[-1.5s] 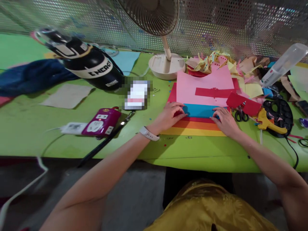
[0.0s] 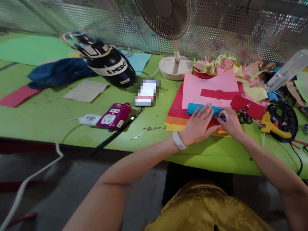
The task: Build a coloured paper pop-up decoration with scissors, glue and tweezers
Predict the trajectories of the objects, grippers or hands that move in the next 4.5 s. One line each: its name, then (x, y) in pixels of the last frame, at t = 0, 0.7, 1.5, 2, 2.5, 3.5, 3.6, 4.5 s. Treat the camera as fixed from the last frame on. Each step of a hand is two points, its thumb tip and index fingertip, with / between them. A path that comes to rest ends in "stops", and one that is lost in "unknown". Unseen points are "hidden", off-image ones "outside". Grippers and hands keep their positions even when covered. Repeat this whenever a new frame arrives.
blue paper sheet: (205, 110) (206, 111) (207, 112) (208, 112) (207, 113) (211, 113) (210, 112) (208, 112)
folded red pop-up paper: (248, 107) (248, 107) (248, 107) (248, 107) (248, 107) (248, 107) (248, 107) (228, 82)
left hand: (216, 126)/(212, 110) (222, 139)/(206, 111) (210, 138)/(200, 113) (209, 138)/(203, 115) (207, 139)/(198, 114) (209, 128)/(201, 111) (212, 129)/(208, 112) (210, 132)/(209, 114)
right hand: (216, 116)/(219, 118) (216, 116)/(219, 118) (220, 116)/(226, 120) (207, 130)/(208, 114) (214, 135)/(217, 118) (240, 119)/(238, 120) (244, 116)/(241, 115) (234, 88)/(234, 88)

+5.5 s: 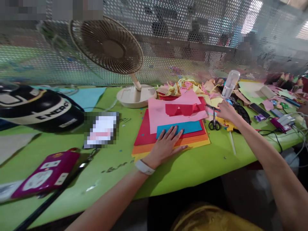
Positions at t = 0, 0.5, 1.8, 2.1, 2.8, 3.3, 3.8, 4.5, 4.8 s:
blue paper sheet: (180, 129) (180, 129) (160, 133) stops
orange craft knife: (216, 110) (215, 119) (196, 123) (195, 129) (197, 131) (197, 131) (197, 132) (193, 134) (191, 135)
left hand: (186, 146)/(183, 130) (185, 146)/(183, 130) (166, 153)/(165, 133) (176, 154)/(175, 134) stops
right hand: (219, 113)/(218, 109) (211, 114)/(212, 108) (196, 128)/(196, 125) (197, 133)/(195, 125) (199, 134)/(195, 127) (200, 134)/(194, 130) (202, 134)/(194, 131) (198, 136)/(191, 133) (196, 136)/(189, 133)

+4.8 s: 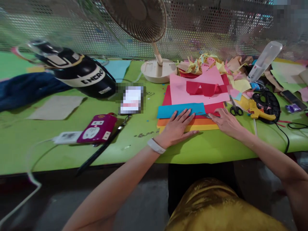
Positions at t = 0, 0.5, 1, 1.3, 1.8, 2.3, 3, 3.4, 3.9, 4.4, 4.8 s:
blue paper sheet: (181, 110) (181, 110) (181, 110) (185, 110) (185, 110) (184, 110) (187, 109) (195, 107) stops

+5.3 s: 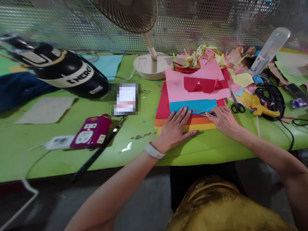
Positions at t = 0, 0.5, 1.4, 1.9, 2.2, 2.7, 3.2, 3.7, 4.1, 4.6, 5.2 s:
orange craft knife: (208, 114) (209, 115) (207, 115) (203, 115) (201, 116) (198, 117) (200, 116) (194, 116) (192, 117) (190, 116) (188, 116)
left hand: (198, 132)/(191, 111) (198, 132)/(192, 110) (197, 132)/(192, 110) (190, 135)/(185, 112) (189, 135)/(184, 113) unknown
right hand: (211, 117)/(206, 113) (211, 117)/(205, 114) (210, 117)/(203, 115) (207, 119)/(202, 115) (204, 119)/(200, 115) (201, 120)/(197, 117) (204, 120)/(201, 115) (198, 119)/(194, 115) (196, 120)/(191, 116) (193, 120)/(189, 116) (191, 120)/(186, 116)

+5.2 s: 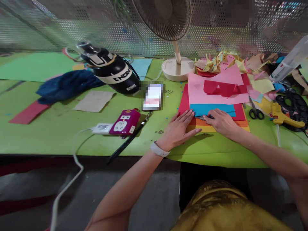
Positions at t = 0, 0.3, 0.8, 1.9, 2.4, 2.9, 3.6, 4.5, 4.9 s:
blue paper sheet: (212, 110) (212, 110) (211, 109) (210, 108) (209, 108) (208, 108) (205, 109) (212, 109) (208, 108)
narrow blue paper strip: hidden hidden hidden hidden hidden hidden (212, 114) (219, 121) (213, 119)
orange craft knife: (206, 117) (206, 117) (205, 118) (206, 117) (201, 124) (241, 93) (246, 91) stops
left hand: (201, 130)/(196, 112) (202, 129)/(196, 113) (201, 127)/(196, 113) (202, 130)/(196, 113) (194, 122)/(192, 109) unknown
right hand: (208, 121)/(203, 117) (208, 121)/(203, 118) (208, 120)/(203, 118) (209, 121)/(202, 118) (209, 125)/(201, 124) (240, 95)/(236, 92) (219, 112)/(218, 100) (230, 123)/(229, 126) (249, 112)/(248, 112)

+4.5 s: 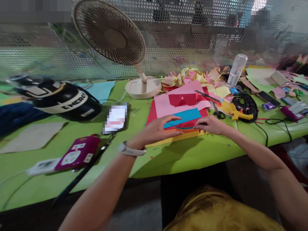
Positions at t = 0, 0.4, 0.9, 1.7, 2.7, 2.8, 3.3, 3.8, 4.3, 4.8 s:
narrow blue paper strip: (186, 128) (178, 128) (175, 124) (168, 136) (169, 138) (168, 137) (167, 139) (167, 140) (168, 142) (166, 143)
black-handled scissors: (218, 112) (216, 110) (216, 111) (214, 116) (195, 123) (196, 120) (196, 120) (195, 123) stops
left hand: (182, 132)/(181, 121) (193, 119)/(194, 123) (183, 124)/(184, 126) (183, 116)/(183, 118) (183, 118)/(185, 122) (182, 116)/(183, 124) (180, 116)/(181, 120) (180, 116)/(181, 120) (182, 118)/(183, 121) (182, 118)/(184, 119)
right hand: (194, 128)/(195, 130) (212, 114)/(213, 115) (217, 115)/(218, 110) (215, 120)/(216, 112) (193, 126)/(197, 127) (193, 123)/(197, 125) (192, 123)/(198, 126) (192, 125)/(199, 130) (192, 126)/(199, 130) (190, 130)/(199, 130)

